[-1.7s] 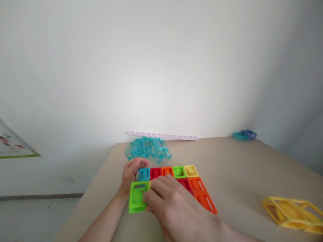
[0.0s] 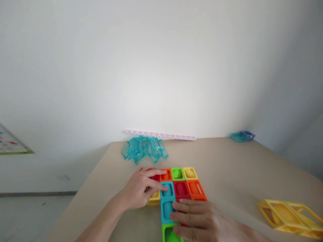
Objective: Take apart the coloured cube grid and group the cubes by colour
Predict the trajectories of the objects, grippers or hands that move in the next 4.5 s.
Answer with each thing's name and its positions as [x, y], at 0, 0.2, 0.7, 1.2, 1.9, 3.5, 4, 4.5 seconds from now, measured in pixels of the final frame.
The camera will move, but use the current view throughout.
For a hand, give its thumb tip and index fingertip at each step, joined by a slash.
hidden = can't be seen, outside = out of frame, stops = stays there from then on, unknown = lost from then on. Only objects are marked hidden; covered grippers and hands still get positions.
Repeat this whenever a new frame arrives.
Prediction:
yellow cube: [278, 214] [278, 214] [278, 214] [278, 214] [278, 214] [278, 214] [278, 214] [200, 223]
yellow cube: [303, 218] [303, 218] [303, 218] [303, 218] [303, 218] [303, 218] [303, 218] [220, 229]
green cube: [172, 234] [172, 234] [171, 234] [166, 240] [139, 241] hidden [157, 241] [157, 241]
left hand: [158, 186]/[169, 189] [158, 187]/[169, 189] [158, 187]/[169, 190] [159, 187]/[171, 189] [156, 186]/[170, 185] [161, 224]/[171, 189] stops
right hand: outside/[174, 234] outside/[175, 234] outside/[174, 235] outside outside unknown

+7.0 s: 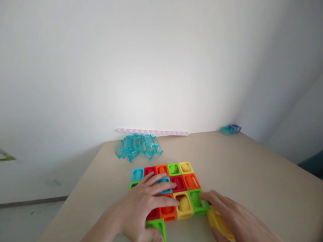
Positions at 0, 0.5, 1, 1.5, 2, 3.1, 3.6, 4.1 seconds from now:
coloured cube grid: [167, 190] [166, 191] [165, 191] [164, 188] [165, 191] [125, 197] [122, 200] [122, 200]
red cube: [150, 171] [150, 171] [150, 171] [150, 171] [150, 172] [113, 181] stops
red cube: [178, 183] [178, 183] [178, 183] [178, 183] [178, 183] [140, 190] [135, 190] [135, 190]
yellow cube: [183, 204] [183, 202] [183, 202] [183, 203] [183, 204] [138, 216] [137, 214] hidden
yellow cube: [220, 224] [199, 229] [176, 235] [186, 224] [186, 224] [138, 235] outside hidden
green cube: [156, 229] [156, 231] [159, 226] [159, 226] [166, 224] [120, 241] outside hidden
green cube: [199, 201] [199, 202] [199, 202] [199, 202] [199, 202] [154, 210] stops
orange, green and yellow cube row: [174, 169] [174, 169] [174, 169] [174, 169] [174, 169] [139, 175] stops
left hand: outside/[182, 203] outside/[181, 200] [161, 217]/[176, 192] [149, 187]/[163, 182] [143, 170]/[149, 167] outside/[152, 207] unknown

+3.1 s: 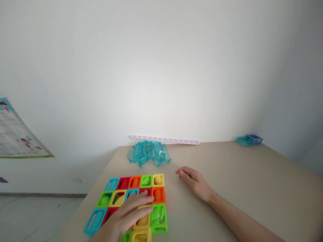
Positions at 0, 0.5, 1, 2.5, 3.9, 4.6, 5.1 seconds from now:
coloured cube grid: [133, 200] [130, 203] [130, 203] [155, 198] [172, 213] [172, 214] [170, 214]
red cube: [123, 184] [124, 182] [124, 182] [145, 179] [158, 193] stops
red cube: [145, 194] [142, 194] [142, 194] [169, 192] [187, 214] stops
yellow cube: [142, 218] [142, 217] hidden [170, 213] [187, 228] [184, 229] [184, 229]
yellow cube: [141, 237] outside hidden hidden hidden hidden hidden
green cube: [126, 237] outside hidden hidden hidden hidden hidden
green cube: [158, 218] [160, 218] [160, 218] [187, 213] [205, 228] [199, 228] [199, 228]
orange, green and yellow cube row: [146, 181] [146, 180] [146, 180] [167, 178] hidden hidden hidden
right hand: [181, 170]/[177, 175] [163, 214]/[152, 195] unknown

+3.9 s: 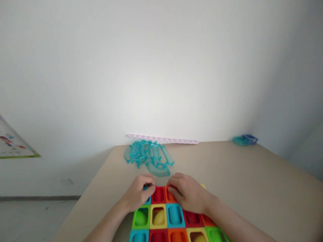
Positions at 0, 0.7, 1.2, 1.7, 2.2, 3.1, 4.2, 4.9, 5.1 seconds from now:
coloured cube grid: [175, 216] [175, 217] [173, 217] [174, 218] [174, 218] [174, 218] [177, 222] [172, 224] [172, 224]
red cube: [158, 195] [159, 195] [158, 194] [156, 184] [155, 185] [162, 199] [159, 197] [154, 189] [154, 189]
orange, green and yellow cube row: hidden hidden hidden hidden [179, 192] [181, 196] [187, 195] [169, 191] [169, 189]
left hand: [156, 187]/[156, 195] [158, 189]/[157, 192] [154, 183]/[162, 179] [148, 175]/[156, 174] [157, 194]/[156, 177] [161, 202]/[162, 184] [161, 199]/[163, 185] [157, 191]/[157, 179] [156, 192]/[157, 179]
right hand: [171, 188]/[171, 193] [170, 186]/[172, 193] [164, 198]/[158, 188] [167, 189]/[170, 190] [174, 190]/[171, 191] [178, 181]/[173, 186] [207, 199]/[190, 190] [187, 196]/[195, 197] [185, 191]/[195, 198]

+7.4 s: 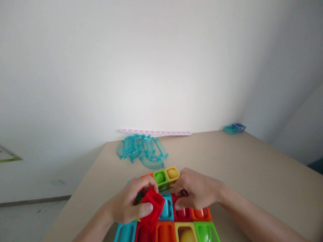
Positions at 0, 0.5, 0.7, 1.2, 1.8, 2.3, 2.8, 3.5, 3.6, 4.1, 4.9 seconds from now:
red cube: [151, 207] [150, 204] [149, 202] [145, 191] [142, 191] [148, 191] [146, 200] [147, 207] [148, 209] [146, 186] [145, 184]
red cube: [182, 208] [179, 196] [180, 198] [176, 191] [177, 194] [181, 194] [182, 193] [185, 180] [183, 183] [169, 178] [161, 180]
left hand: [154, 209]/[157, 197] [153, 203]/[154, 193] [151, 200]/[152, 188] [145, 187]/[147, 179] [140, 188]/[144, 177] [149, 188]/[150, 180] [143, 197]/[149, 187] [145, 206]/[151, 194] [147, 208]/[152, 195] [147, 186]/[150, 171] [152, 192]/[154, 172]
right hand: [177, 210]/[185, 205] [176, 194]/[192, 193] [176, 191]/[190, 192] [180, 182]/[186, 190] [175, 195]/[182, 189] [185, 185]/[185, 186] [185, 186]/[186, 187] [187, 175]/[185, 180] [187, 177]/[185, 181] [178, 181]/[174, 178] [177, 181]/[171, 180]

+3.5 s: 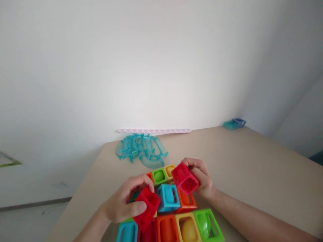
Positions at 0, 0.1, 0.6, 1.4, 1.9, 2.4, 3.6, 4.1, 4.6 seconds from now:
red cube: [146, 208] [147, 210] [145, 187] [144, 184] [141, 186] [135, 181] [145, 185] [142, 187] [143, 190]
red cube: [185, 179] [182, 182] [168, 178] [161, 180] [159, 184] [152, 175] [162, 180] [155, 175] [159, 181]
left hand: [144, 207]/[151, 194] [146, 209]/[152, 195] [146, 187]/[149, 170] [152, 193]/[153, 171] [149, 198]/[154, 171] [143, 190]/[145, 166] [154, 194]/[154, 171] [148, 185]/[151, 173] [152, 193]/[153, 177]
right hand: [187, 174]/[186, 179] [187, 175]/[185, 180] [177, 180]/[173, 177] [176, 180]/[170, 179] [171, 188]/[163, 186] [170, 192]/[163, 182] unknown

